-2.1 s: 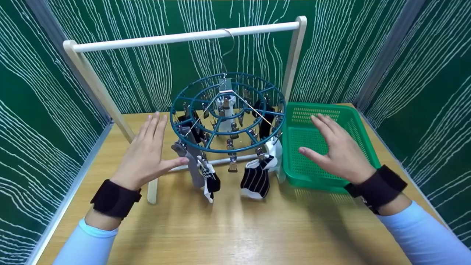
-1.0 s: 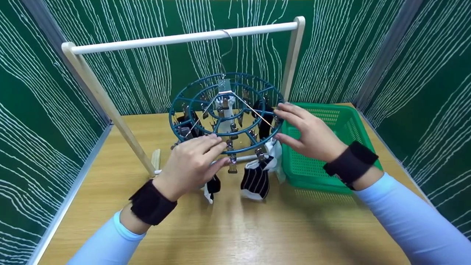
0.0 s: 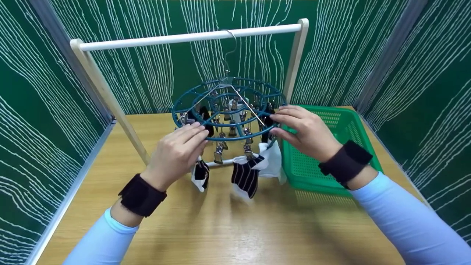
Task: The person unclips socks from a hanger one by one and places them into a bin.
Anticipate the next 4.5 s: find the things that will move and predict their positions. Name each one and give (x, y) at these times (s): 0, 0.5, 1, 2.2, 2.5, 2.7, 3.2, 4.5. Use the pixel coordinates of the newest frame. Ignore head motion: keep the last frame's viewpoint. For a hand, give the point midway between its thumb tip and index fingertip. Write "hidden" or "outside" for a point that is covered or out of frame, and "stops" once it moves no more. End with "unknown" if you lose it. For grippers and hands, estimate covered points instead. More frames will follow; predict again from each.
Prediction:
left hand: (217, 136) (209, 128) (231, 145) (245, 146) (246, 146) (245, 145) stops
right hand: (280, 124) (274, 123) (271, 123) (271, 125) (274, 126) (277, 132) (265, 166) (261, 184)

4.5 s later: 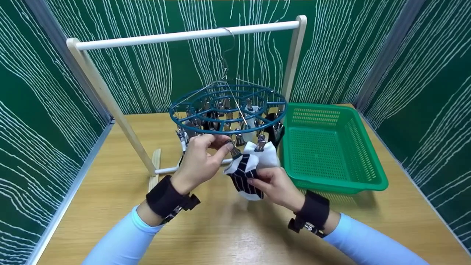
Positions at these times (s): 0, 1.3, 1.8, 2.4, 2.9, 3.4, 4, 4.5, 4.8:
black sock with white stripes: (244, 177) (313, 142) (317, 143) (313, 157) (312, 159) (306, 156) stops
left hand: (242, 142) (238, 146) (236, 146) (234, 146) (234, 145) (233, 146) (228, 146) (223, 147) (217, 148)
right hand: (261, 183) (320, 129) (323, 133) (327, 151) (323, 156) (307, 129) (291, 121) (284, 128) (282, 129)

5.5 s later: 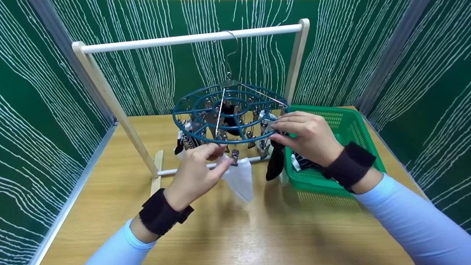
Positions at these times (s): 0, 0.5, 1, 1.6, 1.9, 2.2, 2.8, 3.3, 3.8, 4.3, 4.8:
white sock: (238, 179) (238, 179) (238, 179) (238, 179) (238, 179) (238, 179) (240, 173) (240, 175) (259, 188) (277, 183) (305, 160)
right hand: (280, 132) (281, 131) (284, 132) (285, 153) (277, 167) (266, 174) (253, 176) (257, 179) (266, 175) (281, 169) (310, 145)

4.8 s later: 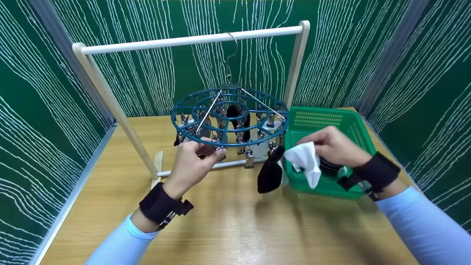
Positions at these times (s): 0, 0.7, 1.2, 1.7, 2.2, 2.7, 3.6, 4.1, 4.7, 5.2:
white sock: (305, 161) (323, 141) (309, 157) (310, 162) (311, 168) stops
left hand: (234, 151) (220, 144) (216, 142) (213, 141) (209, 140) (206, 143) (198, 132) (217, 140) (230, 152) (247, 155)
right hand: (310, 147) (331, 126) (326, 146) unknown

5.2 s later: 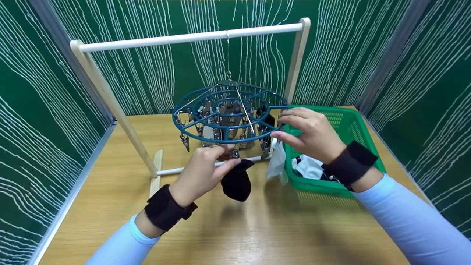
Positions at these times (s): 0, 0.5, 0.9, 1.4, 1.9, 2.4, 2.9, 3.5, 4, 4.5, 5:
black sock: (236, 182) (236, 182) (236, 182) (236, 182) (244, 180) (244, 182) (256, 190) (279, 177) (309, 146) (325, 127) (321, 143)
right hand: (284, 128) (286, 130) (287, 152) (266, 173) (254, 180) (257, 184) (266, 180) (285, 165) (317, 132) (339, 115) (331, 133)

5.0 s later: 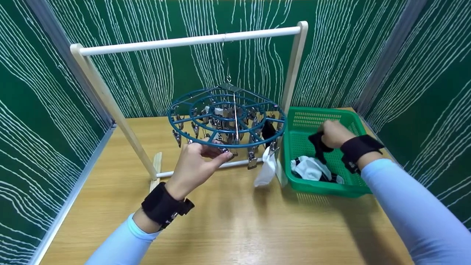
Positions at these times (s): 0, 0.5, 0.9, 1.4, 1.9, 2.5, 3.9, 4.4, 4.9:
black sock: (320, 144) (315, 160) (313, 162) (312, 164) (312, 164) (312, 164) hidden hidden hidden
left hand: (239, 153) (239, 153) (237, 153) (237, 152) (234, 152) (232, 153) (244, 142) (234, 141) (226, 139)
right hand: (330, 134) (322, 155) unknown

